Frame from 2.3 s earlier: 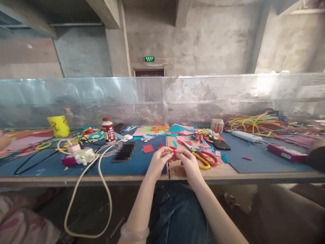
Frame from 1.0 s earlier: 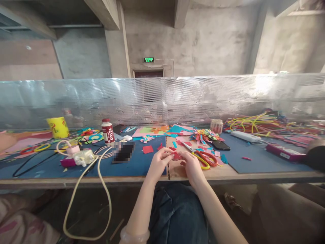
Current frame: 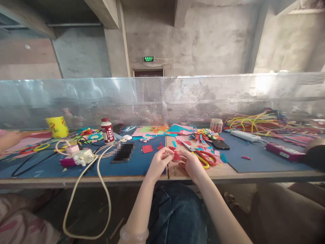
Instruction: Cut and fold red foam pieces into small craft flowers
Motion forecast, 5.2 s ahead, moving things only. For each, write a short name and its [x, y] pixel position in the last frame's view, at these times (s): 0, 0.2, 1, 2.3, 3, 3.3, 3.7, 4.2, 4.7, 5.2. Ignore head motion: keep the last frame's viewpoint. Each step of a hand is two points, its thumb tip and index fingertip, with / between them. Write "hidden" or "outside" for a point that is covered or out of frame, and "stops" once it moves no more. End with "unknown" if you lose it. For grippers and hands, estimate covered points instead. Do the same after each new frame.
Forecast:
small folded red foam petal: [176, 156] [177, 156] [176, 154] [173, 154] [175, 154] [176, 153] [162, 151] stops
red foam square: [147, 148] [147, 148] [147, 148] [147, 148] [147, 148] [147, 148] [148, 149] [149, 149] [148, 150] [177, 152]
left hand: [173, 155]/[174, 156] [175, 157]/[175, 156] [178, 158]/[175, 155] [177, 159]/[172, 148] [179, 158]/[177, 151] [179, 156]/[179, 158] [164, 151]/[161, 155] [149, 151]/[148, 149] [146, 154]/[146, 156] [174, 151]/[177, 151]
right hand: [180, 152]/[178, 155] [178, 152]/[177, 154] [178, 155]/[176, 157] [175, 155]/[176, 159] [178, 152]/[179, 157] [179, 152]/[178, 155] [186, 150]/[182, 150] [183, 151]/[180, 152] [183, 154]/[180, 154] [188, 146]/[183, 148]

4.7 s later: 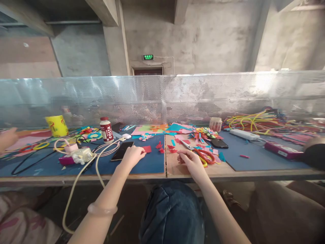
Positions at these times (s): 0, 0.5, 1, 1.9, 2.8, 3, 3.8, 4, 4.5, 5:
red foam square: [147, 149] [175, 150] [181, 152] [177, 150] [178, 151] [179, 151] [178, 148] stops
left hand: [145, 152]/[145, 154] [171, 150]/[175, 150] [180, 148]/[181, 149] [177, 146]/[179, 147] [180, 149]/[179, 146] [180, 150]/[178, 146] [182, 151]/[180, 148] [179, 150]/[179, 148] stops
right hand: [181, 153]/[178, 153] [186, 145]/[181, 146] [185, 147]/[184, 144] [183, 149]/[177, 147] [188, 148]/[183, 144] [185, 148]/[180, 147] [183, 148]/[179, 149] [181, 150]/[177, 149] [180, 153]/[177, 150] [179, 155]/[177, 150]

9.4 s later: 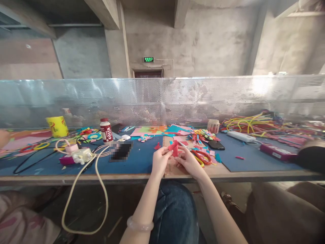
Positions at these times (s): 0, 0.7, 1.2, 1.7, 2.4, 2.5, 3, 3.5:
right hand: [175, 157]/[175, 148] [175, 156]/[175, 154] [176, 154]/[176, 156] [177, 153]/[178, 155] [178, 152]/[181, 156] [178, 151]/[181, 156] [180, 150]/[180, 155] [181, 150]/[179, 151]

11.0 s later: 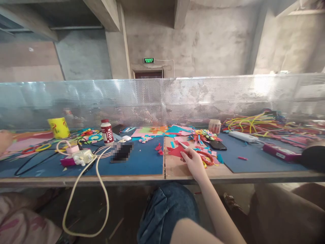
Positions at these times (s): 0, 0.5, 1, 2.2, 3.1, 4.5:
red foam square: [178, 152] [178, 151] [180, 151] [178, 150] [175, 153] [167, 151]
scissors with red and yellow handles: [202, 157] [202, 157] [202, 157] [202, 157] [202, 157] [192, 155]
right hand: [182, 152]/[182, 153] [182, 152]/[182, 153] [182, 152]/[182, 153] [180, 153]/[180, 154] [182, 152]/[183, 148] [197, 158]/[199, 159]

